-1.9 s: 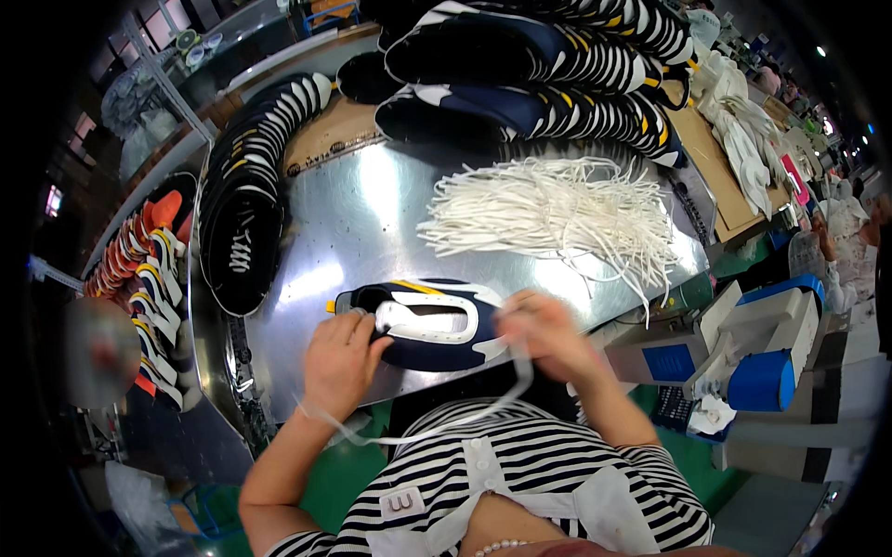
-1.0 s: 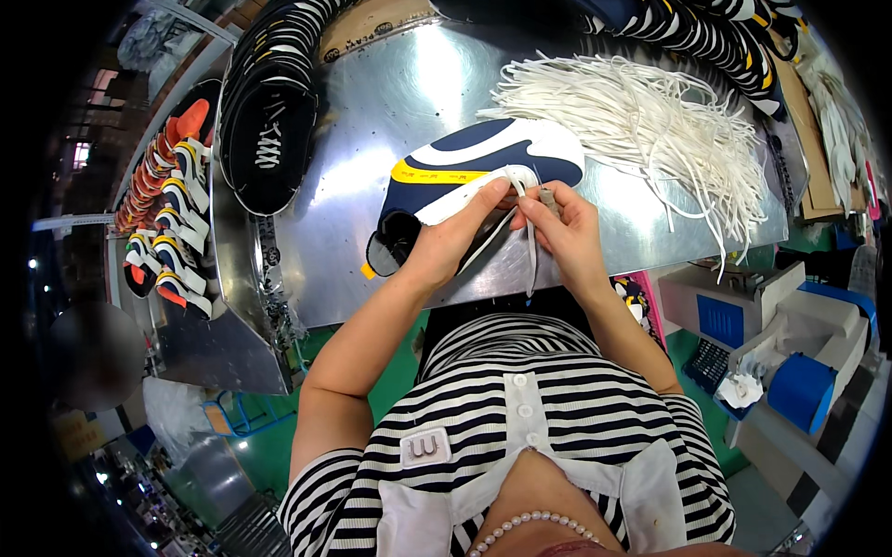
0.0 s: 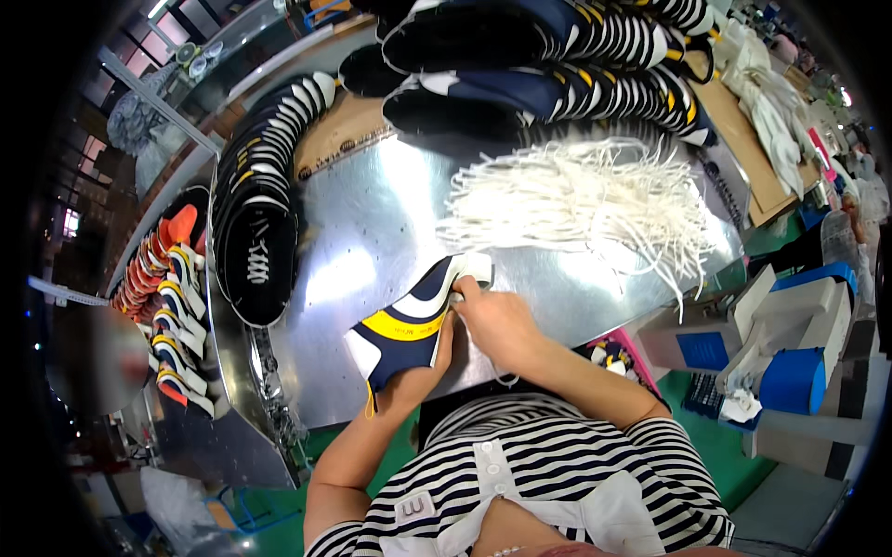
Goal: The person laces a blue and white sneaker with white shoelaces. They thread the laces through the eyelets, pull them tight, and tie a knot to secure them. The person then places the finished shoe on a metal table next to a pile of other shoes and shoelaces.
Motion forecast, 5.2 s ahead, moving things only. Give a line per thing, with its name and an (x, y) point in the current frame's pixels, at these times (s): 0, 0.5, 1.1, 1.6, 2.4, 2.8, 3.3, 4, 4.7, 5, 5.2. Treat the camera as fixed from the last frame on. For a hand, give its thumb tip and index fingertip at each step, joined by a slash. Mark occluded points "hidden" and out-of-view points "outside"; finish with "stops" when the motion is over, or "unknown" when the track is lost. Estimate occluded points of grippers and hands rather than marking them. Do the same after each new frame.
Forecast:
navy and white sneaker upper: (415, 320) (409, 295) (417, 289) (432, 292) (437, 309) (444, 305) (438, 317) (421, 302) (426, 303) (457, 316) (454, 312)
white shoelace: (502, 373) (460, 336) (476, 337) (514, 325) (498, 318) (498, 279) (485, 282) (471, 350) (465, 345) (336, 325) (374, 312)
lacing hook awl: hidden hidden (508, 311) (561, 389) (497, 284) (500, 312) (511, 295) (529, 269) (523, 276) (561, 275) (560, 279)
left hand: (451, 323)/(443, 296) (419, 297)/(440, 303) (446, 328)/(439, 312) (441, 316)/(437, 301) (469, 301)/(453, 305) (467, 298)/(452, 302) (454, 333)/(460, 317) (442, 311)/(444, 317) (422, 293)/(419, 287) (212, 344)/(207, 346) (284, 339)/(282, 332)
right hand: (456, 308)/(463, 293) (503, 293)/(517, 265) (485, 307)/(492, 311) (542, 400)/(537, 390) (488, 283)/(492, 278) (493, 313)/(500, 310) (486, 322)/(495, 315) (498, 289)/(504, 259) (502, 281)/(511, 277) (539, 282)/(543, 273) (536, 284)/(540, 275)

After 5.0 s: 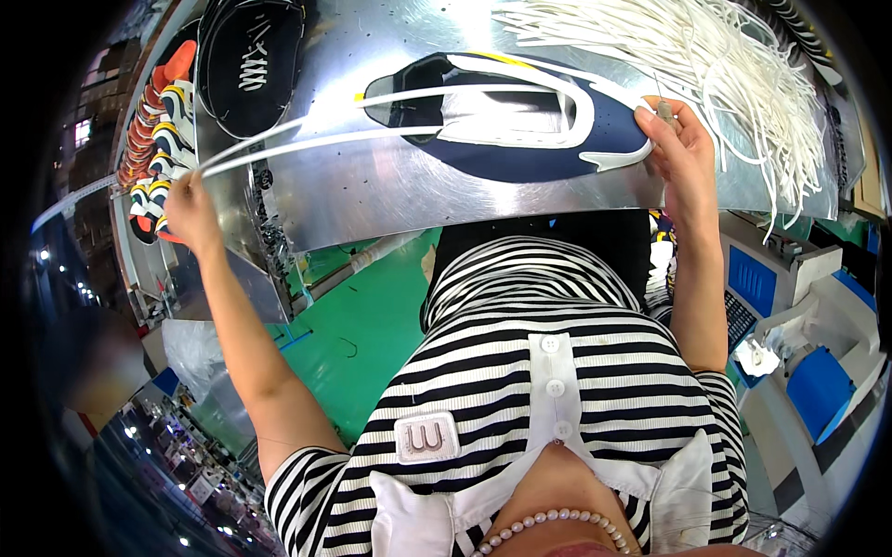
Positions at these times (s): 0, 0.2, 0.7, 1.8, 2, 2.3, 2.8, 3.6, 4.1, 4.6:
navy and white sneaker upper: (513, 117) (510, 114) (498, 116) (483, 129) (489, 128) (498, 128) (501, 124) (498, 128) (497, 127) (500, 119)
white shoelace: (355, 123) (398, 100) (548, 105) (534, 130) (539, 137) (538, 142) (547, 135) (538, 136) (523, 122) (534, 136)
lacing hook awl: (666, 114) (660, 120) (593, 102) (568, 125) (580, 136) (560, 127) (563, 77) (546, 68) (567, 62) (566, 172)
left hand: (201, 163)/(197, 168) (270, 137)/(269, 129) (529, 98)/(517, 72) (530, 120)/(518, 110) (527, 119)/(517, 116) (525, 130)/(525, 130) (528, 129)/(518, 103) (525, 118)/(520, 106) (367, 193)/(355, 173) (505, 144)/(495, 118)
right hand: (638, 109)/(641, 103) (629, 112)/(633, 106) (558, 111)/(554, 95) (542, 132)/(559, 101) (560, 133)/(567, 124) (554, 131)/(563, 124) (552, 86)/(557, 75) (542, 74)/(550, 65) (559, 66)/(561, 56) (558, 175)/(566, 164)

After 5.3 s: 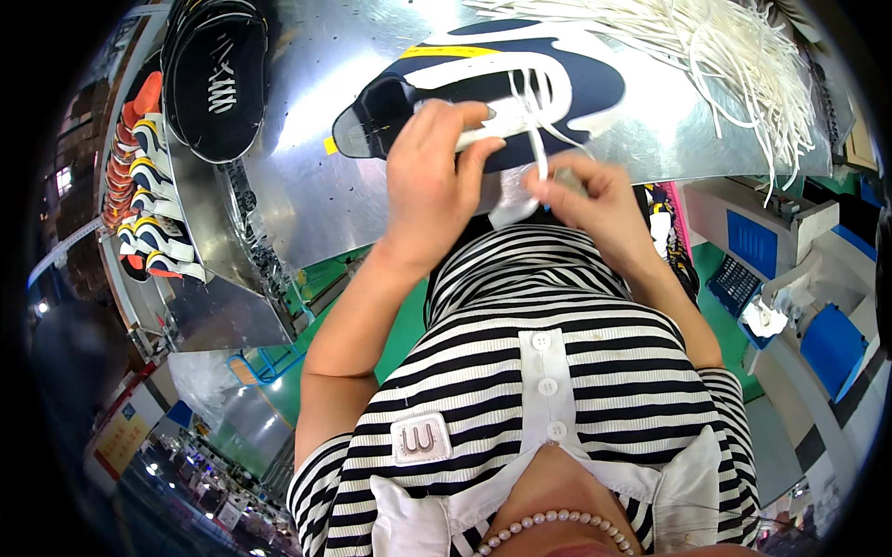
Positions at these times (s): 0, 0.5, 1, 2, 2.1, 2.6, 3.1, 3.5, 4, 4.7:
navy and white sneaker upper: (481, 95) (465, 96) (463, 97) (463, 100) (455, 104) (465, 119) (481, 123) (480, 130) (482, 147) (501, 159)
white shoelace: (537, 139) (501, 85) (507, 89) (515, 90) (497, 87) (511, 126) (517, 133) (534, 145) (530, 203) (555, 167)
lacing hook awl: (566, 178) (536, 98) (555, 93) (542, 132) (525, 131) hidden hidden hidden (534, 164) (624, 65)
left hand: (498, 141)/(484, 119) (504, 132)/(486, 107) (511, 144)/(487, 109) (507, 132)/(485, 106) (509, 142)/(491, 117) (509, 170)/(507, 149) (506, 175)/(517, 148) (522, 192)/(528, 179) (498, 209)/(503, 203) (523, 225)/(510, 214)
right hand: (531, 184)/(525, 186) (495, 99)/(497, 105) (519, 103)/(512, 105) (536, 136)/(546, 139) (520, 129)/(531, 140) (518, 148)/(520, 160) (523, 145)/(526, 157) (539, 154)/(540, 163) (527, 179)/(516, 167) (582, 73)/(575, 43)

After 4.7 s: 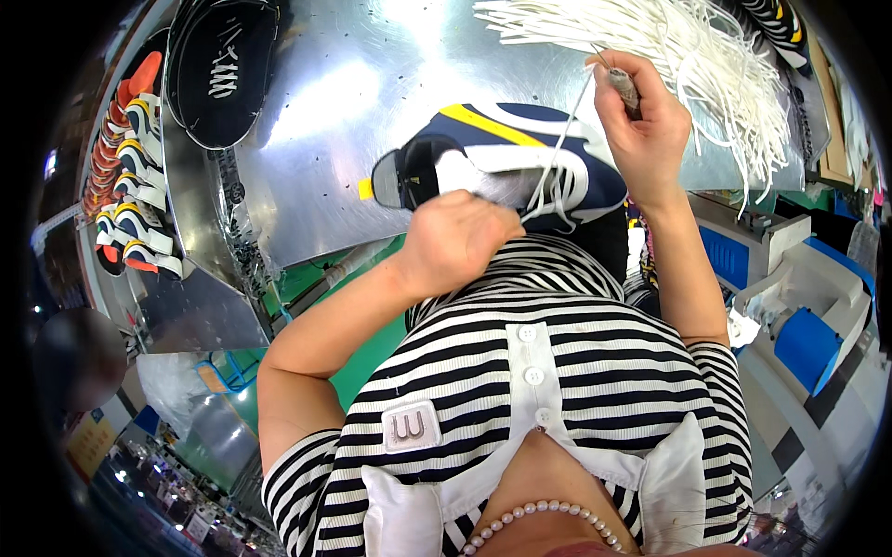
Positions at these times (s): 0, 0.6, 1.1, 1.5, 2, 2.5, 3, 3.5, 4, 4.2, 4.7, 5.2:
navy and white sneaker upper: (502, 164) (494, 168) (484, 165) (490, 143) (506, 140) (507, 127) (508, 61) (497, 98) (488, 102) (491, 99) (492, 99) (479, 112)
white shoelace: (553, 174) (541, 179) (536, 177) (511, 179) (532, 148) (542, 132) (552, 106) (543, 115) (545, 99) (552, 94) (548, 92) (534, 121)
lacing hook awl: (623, 86) (550, 148) (549, 149) (502, 106) (575, 107) (584, 176) (595, 121) (587, 143) (580, 92) (587, 122) (585, 163) hidden
left hand: (517, 229)/(509, 216) (515, 151)/(475, 116) (498, 154)/(465, 115) (493, 155)/(488, 107) (482, 130)/(472, 92) (523, 170)/(514, 142) (529, 131)/(522, 117) (510, 138)/(513, 112) (522, 136)/(503, 114) (527, 133)/(504, 116) (533, 138)/(504, 123) (522, 158)/(511, 149)
right hand: (585, 91)/(581, 63) (534, 157)/(516, 134) (544, 157)/(553, 149) (509, 143)/(523, 130) (559, 106)/(569, 99) (567, 194)/(579, 184) (555, 128)/(560, 131) (554, 151)/(546, 143) (553, 87)/(559, 67) (571, 124)/(579, 110) (568, 156)/(572, 154) (529, 145)/(537, 142)

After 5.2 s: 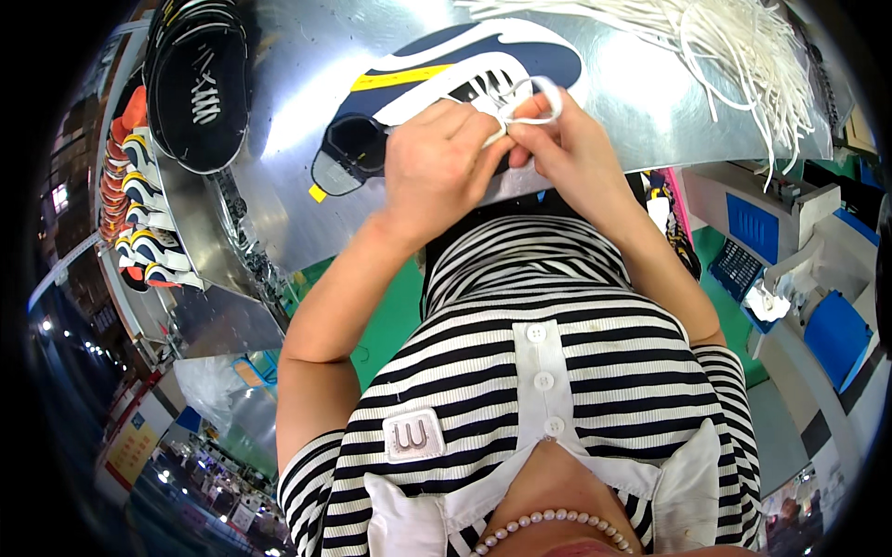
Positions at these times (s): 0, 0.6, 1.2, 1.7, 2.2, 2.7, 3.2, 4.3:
navy and white sneaker upper: (453, 100) (448, 120) (448, 131) (443, 134) (435, 140) (441, 139) (451, 141) (459, 121)
white shoelace: (519, 100) (515, 134) (494, 161) (490, 134) (488, 134) (489, 145) (486, 141) (473, 128)
lacing hook awl: hidden hidden (512, 118) (535, 81) (500, 76) (507, 112) (537, 96) (511, 188)
left hand: (509, 144)/(493, 136) (483, 165)/(471, 157) (486, 172)/(476, 164) (474, 142)/(417, 85) (470, 120)/(423, 92) (468, 126)/(427, 94) (455, 139)/(422, 95) (447, 87)/(435, 67)
right hand: (516, 127)/(527, 122) (548, 149)/(563, 135) (486, 130)/(479, 116) (492, 102)/(491, 98) (465, 94)/(465, 73) (500, 118)/(512, 109) (535, 101)/(534, 89) (472, 190)/(468, 182)

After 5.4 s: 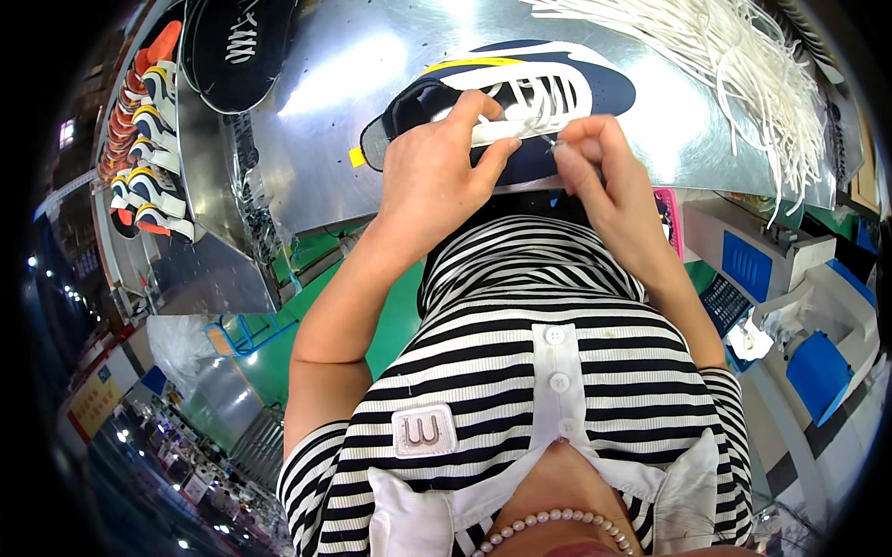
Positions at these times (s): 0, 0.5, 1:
lacing hook awl: (557, 145) (574, 108) (589, 76)
left hand: (513, 141)/(491, 115) (512, 148)/(519, 123) (523, 163)/(514, 143)
right hand: (556, 154)/(565, 141) (524, 130)/(536, 134) (569, 76)/(575, 62)

